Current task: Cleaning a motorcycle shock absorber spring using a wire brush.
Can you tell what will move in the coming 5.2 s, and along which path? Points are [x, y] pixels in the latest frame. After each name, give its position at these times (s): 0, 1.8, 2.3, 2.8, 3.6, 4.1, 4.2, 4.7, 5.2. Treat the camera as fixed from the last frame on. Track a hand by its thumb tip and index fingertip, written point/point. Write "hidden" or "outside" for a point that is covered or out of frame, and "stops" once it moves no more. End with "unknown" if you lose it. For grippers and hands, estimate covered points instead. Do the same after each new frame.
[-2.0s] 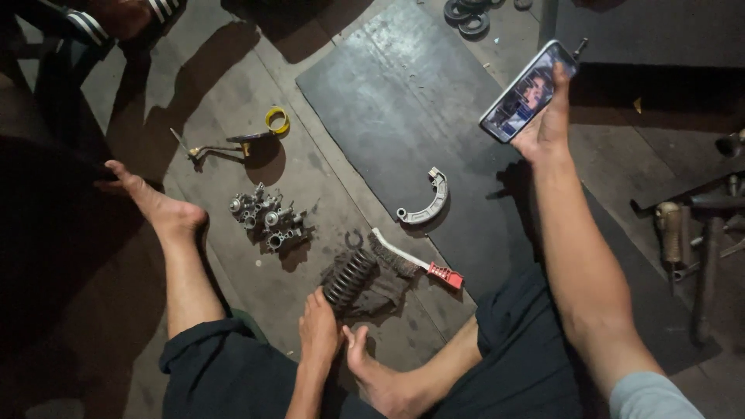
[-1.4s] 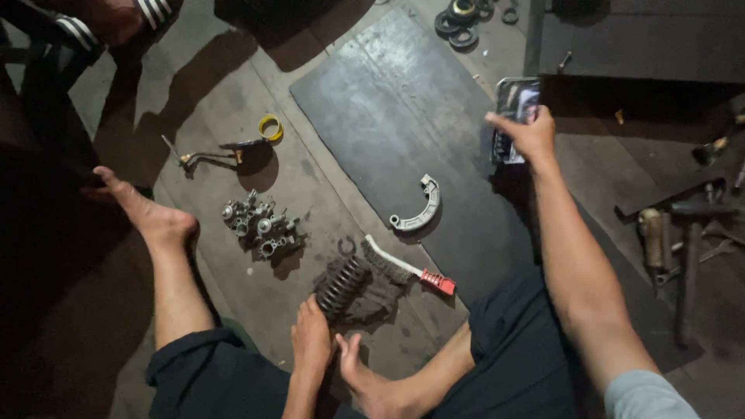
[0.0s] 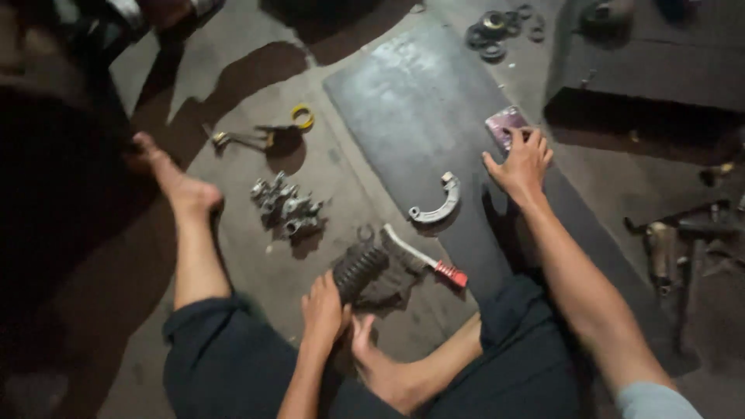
smartphone: [512, 134] [550, 125] stops
red-handled wire brush: [424, 258] hidden hidden hidden [473, 252] [468, 241] [452, 249] [423, 264] [420, 265]
black coil spring: [360, 272] [360, 272] [360, 272] [360, 272] [360, 272] [361, 280] [361, 281] [363, 257] [390, 247]
left hand: [349, 309]/[329, 272] [485, 78]/[478, 67] [485, 86]/[477, 75] [487, 89]/[477, 75] [392, 233]/[375, 210] [401, 264]/[377, 242] [401, 266]/[379, 243] [396, 267]/[381, 247] [405, 272]/[387, 244]

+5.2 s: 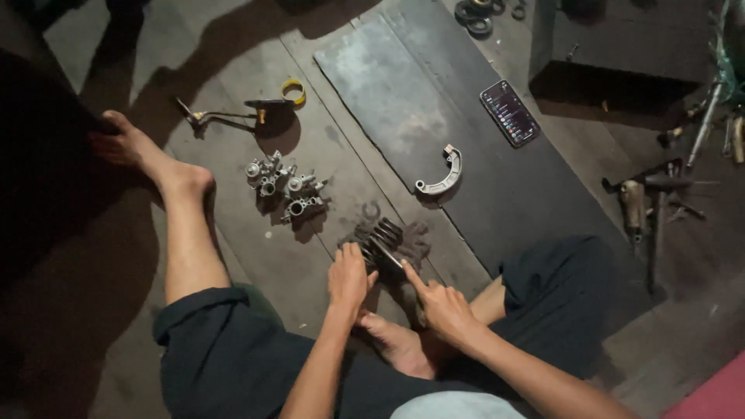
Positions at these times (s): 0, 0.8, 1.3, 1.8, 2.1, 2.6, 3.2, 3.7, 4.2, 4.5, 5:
red-handled wire brush: [398, 264] [363, 232] [361, 236] [377, 243] [378, 259] [386, 261] [393, 261] [401, 253] [400, 248] [385, 232] [380, 231]
black coil spring: [376, 244] [372, 237] [372, 239] [377, 247] [373, 243] [376, 236] [378, 239] [376, 229] [380, 229] stops
left hand: [374, 276]/[353, 249] [371, 270]/[352, 244] [370, 271]/[351, 244] [373, 274]/[350, 246] [369, 270]/[351, 243] [367, 261]/[355, 237] [370, 260]/[359, 238] [368, 256]/[356, 233] [372, 257]/[358, 234] stops
right hand: [426, 299]/[402, 262] [389, 263]/[371, 234] [389, 265]/[371, 238] [394, 263]/[384, 239] [404, 285]/[389, 254] [407, 293]/[399, 256] [404, 285]/[407, 275] [409, 274]/[411, 263] [405, 265]/[409, 255] [394, 250]/[400, 247] [385, 245]/[393, 241]

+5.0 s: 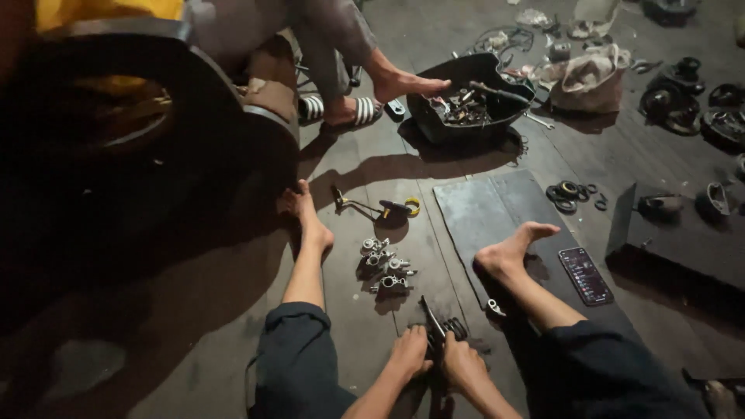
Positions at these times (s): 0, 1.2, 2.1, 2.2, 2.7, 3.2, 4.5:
red-handled wire brush: [441, 332] [410, 315] [416, 318] [418, 331] [417, 336] [409, 319] [422, 342]
black coil spring: [442, 336] [420, 336] [422, 343] [418, 349] [422, 345] [419, 336] [421, 349]
left hand: [426, 360]/[420, 334] [413, 371]/[399, 348] [414, 381]/[400, 356] [414, 380]/[398, 355] [411, 373]/[398, 355] [406, 373]/[397, 350] [410, 382]/[400, 360]
right hand: [442, 346]/[450, 346] [440, 348]/[418, 318] [440, 356]/[423, 325] [445, 372]/[427, 336] [432, 368]/[423, 342] [414, 363]/[414, 328] [442, 387]/[428, 346]

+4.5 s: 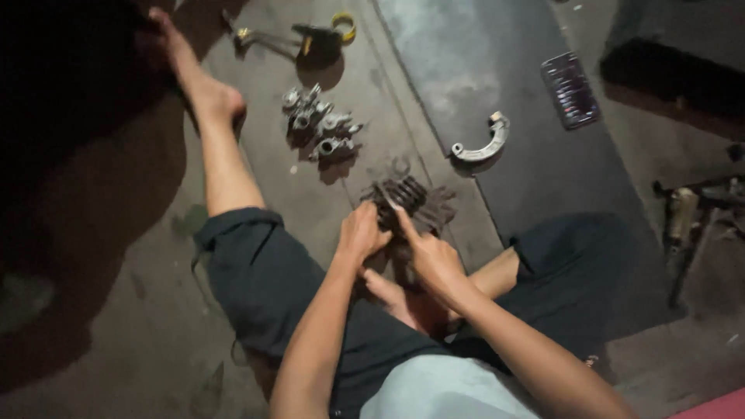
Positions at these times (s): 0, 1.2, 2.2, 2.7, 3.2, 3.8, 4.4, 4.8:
red-handled wire brush: [395, 207] [386, 198] [377, 195] [400, 221] [403, 222] [388, 203] [382, 201] [374, 196]
right hand: [419, 249]/[401, 210] [410, 240]/[393, 200] [401, 236]/[386, 198] [426, 259]/[405, 221] [426, 271]/[408, 226] [411, 248]/[394, 207] [409, 240]/[391, 204] [398, 240]/[383, 200]

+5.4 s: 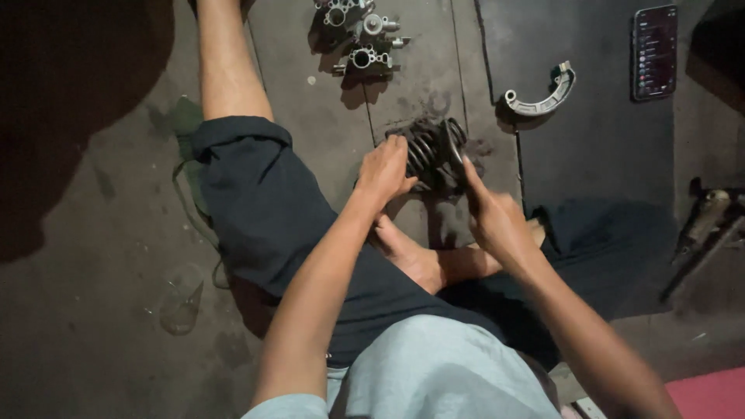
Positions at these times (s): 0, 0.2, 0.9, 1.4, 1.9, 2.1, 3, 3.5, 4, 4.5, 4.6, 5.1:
red-handled wire brush: [460, 157] [431, 106] [428, 112] [430, 105] [439, 127] [429, 110] [425, 138] [432, 142] [442, 150] [445, 145] stops
black coil spring: [430, 149] [429, 144] [420, 128] [425, 123] [428, 122] [429, 115] [428, 119] [428, 123] [431, 126] [436, 124] [439, 128] [439, 130]
left hand: [413, 181]/[398, 144] [413, 181]/[399, 146] [411, 163]/[392, 131] [407, 162]/[393, 134] [412, 160]/[398, 132] [408, 157]/[399, 131] [402, 156]/[399, 138] [408, 157]/[398, 129] [407, 157]/[399, 129] [410, 159]/[402, 129] stops
right hand: [475, 214]/[467, 157] [447, 172]/[438, 113] [433, 168]/[433, 114] [438, 164]/[439, 109] [445, 184]/[447, 131] [430, 175]/[438, 115] [443, 195]/[434, 144] [446, 193]/[442, 145] [454, 193]/[448, 146] [461, 196]/[451, 150] [460, 196]/[451, 145] [461, 190]/[453, 150]

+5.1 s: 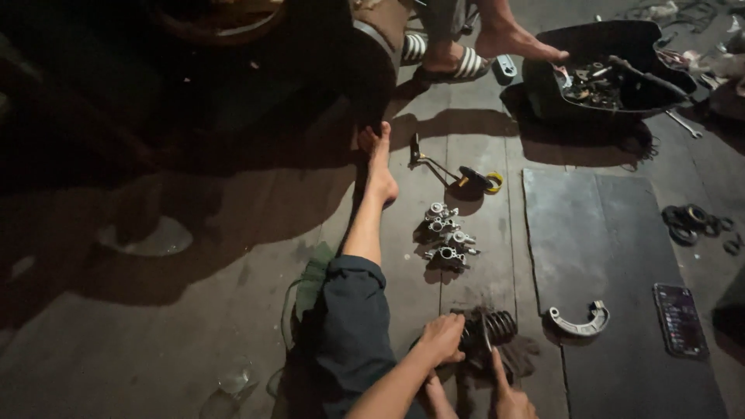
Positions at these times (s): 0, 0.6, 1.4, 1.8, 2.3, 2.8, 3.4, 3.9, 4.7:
red-handled wire brush: [490, 346] [492, 351] [483, 326] [496, 356] [495, 341] [483, 318] [525, 384] [505, 374] hidden
black coil spring: [484, 331] [486, 332] [483, 332] [480, 335] [478, 332] [477, 332] [466, 328] [475, 330] [484, 343]
left hand: [457, 353]/[456, 326] [454, 351]/[458, 324] [455, 354]/[456, 328] [455, 357]/[459, 330] [458, 359]/[454, 320] [454, 360]/[451, 322] [452, 347]/[431, 323] [457, 355]/[442, 330] [462, 365]/[459, 323]
right hand: [499, 393]/[494, 350] [498, 397]/[498, 355] [488, 369]/[490, 329] [500, 405]/[505, 357] [509, 393]/[500, 345] [491, 362]/[487, 323] [514, 407]/[533, 373] [491, 402]/[512, 369] unknown

